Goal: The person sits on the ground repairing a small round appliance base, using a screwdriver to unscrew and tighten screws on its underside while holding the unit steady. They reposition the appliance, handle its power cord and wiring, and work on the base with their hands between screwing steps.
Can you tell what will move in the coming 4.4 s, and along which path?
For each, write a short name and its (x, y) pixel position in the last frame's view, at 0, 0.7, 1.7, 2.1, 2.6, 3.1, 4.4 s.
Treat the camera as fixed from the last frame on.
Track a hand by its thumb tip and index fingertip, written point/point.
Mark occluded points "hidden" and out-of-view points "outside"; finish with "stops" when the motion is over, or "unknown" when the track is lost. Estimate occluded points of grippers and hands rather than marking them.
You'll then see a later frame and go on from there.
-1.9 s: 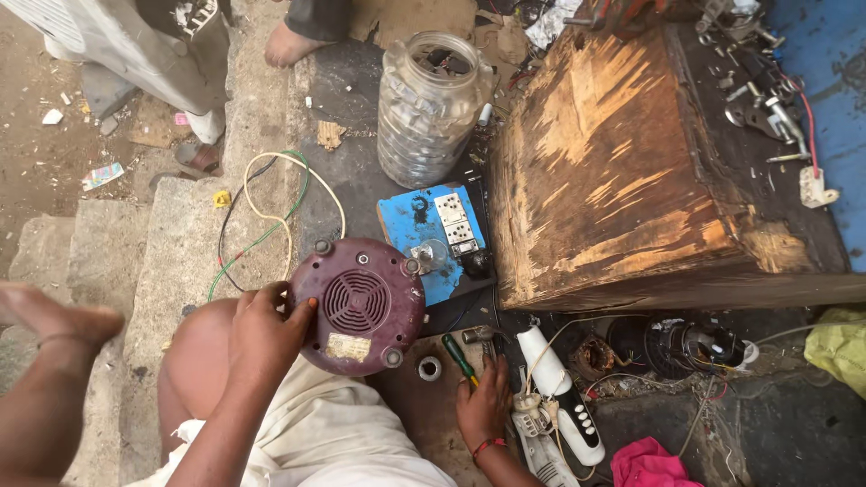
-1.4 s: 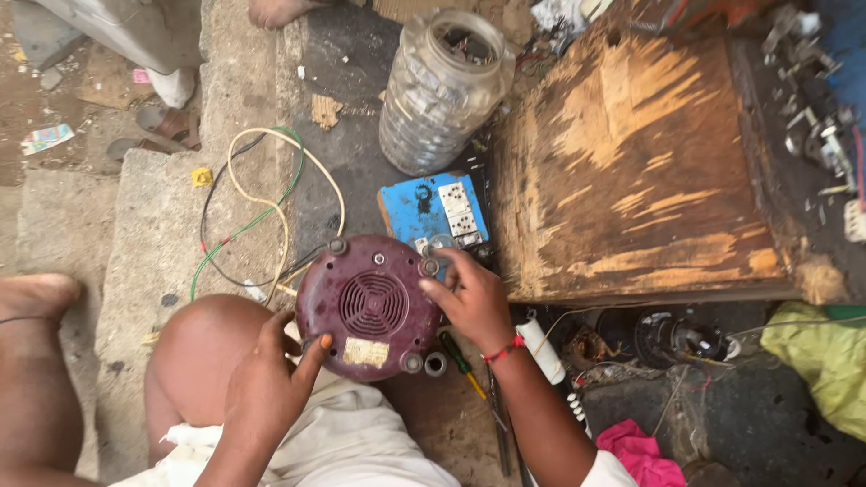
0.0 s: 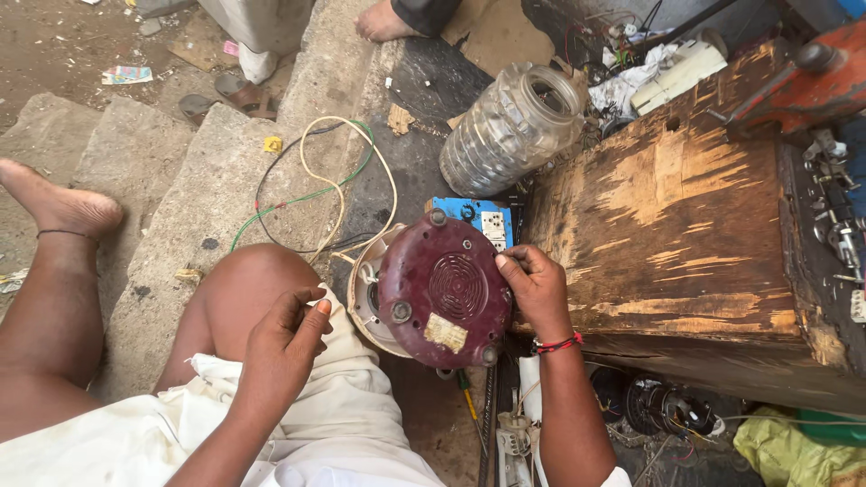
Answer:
round maroon vented appliance base cover: (445, 292) (441, 280) (406, 298) (403, 304) (403, 309) (406, 305) (410, 308)
left hand: (326, 307)/(326, 298) (351, 311)/(357, 309) (352, 328)/(331, 323) (341, 336)/(320, 334) (346, 345)/(318, 343) (353, 340)/(322, 335) (358, 331)/(339, 332)
right hand: (500, 259)/(502, 257) (495, 257)/(496, 258) (460, 276)/(472, 273) (458, 285)/(470, 280) (459, 288)/(470, 282) (459, 285)/(471, 278) (463, 295)/(475, 284)

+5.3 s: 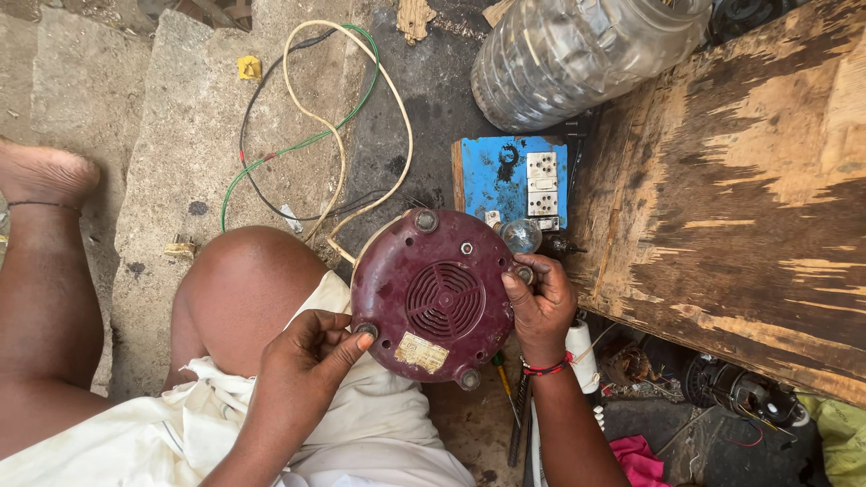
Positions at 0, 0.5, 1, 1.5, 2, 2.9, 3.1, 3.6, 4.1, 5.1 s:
round maroon vented appliance base cover: (436, 295) (435, 293) (432, 302) (448, 293) (494, 253) (447, 282) (437, 290) (424, 298) stops
left hand: (365, 337)/(353, 330) (365, 334)/(351, 325) (362, 353)/(346, 334) (360, 332)/(364, 328) (342, 323)/(359, 319) (361, 340)/(355, 315) (364, 345)/(349, 316) (347, 342)/(331, 331) (337, 342)/(325, 327) (333, 352)/(325, 333)
right hand: (507, 276)/(520, 259) (507, 271)/(519, 255) (508, 281)/(519, 265) (525, 266)/(528, 251) (553, 232)/(548, 224) (524, 262)/(531, 247) (513, 266)/(524, 252) (494, 279)/(509, 263) (485, 285)/(505, 265) (488, 288)/(508, 265)

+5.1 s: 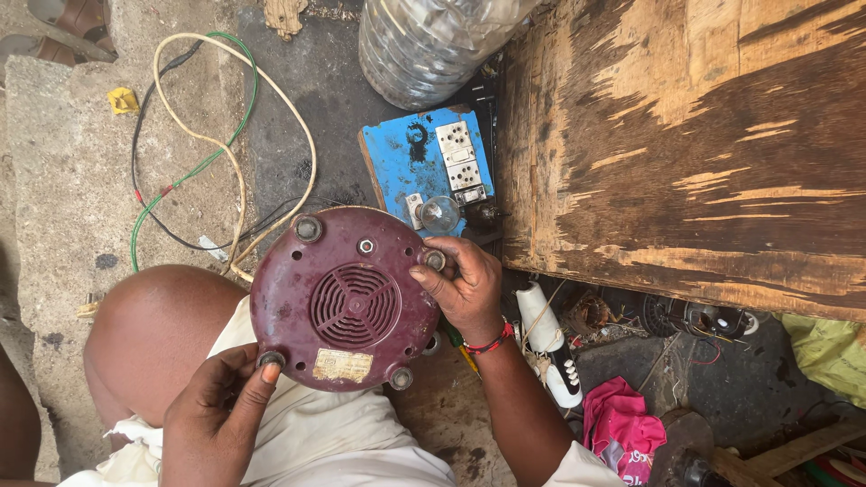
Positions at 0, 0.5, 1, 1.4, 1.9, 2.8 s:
round maroon vented appliance base cover: (348, 299) (342, 299) (295, 304) (263, 285) (274, 277) (296, 276)
left hand: (268, 373)/(261, 356) (253, 355)/(251, 345) (172, 322)/(208, 315) (169, 315)/(209, 320) (175, 311)/(214, 316) (199, 306)/(233, 314)
right hand: (411, 270)/(429, 243) (406, 265)/(424, 239) (366, 262)/(389, 232) (426, 289)/(426, 279) (393, 314)/(392, 319) (383, 294)/(376, 294)

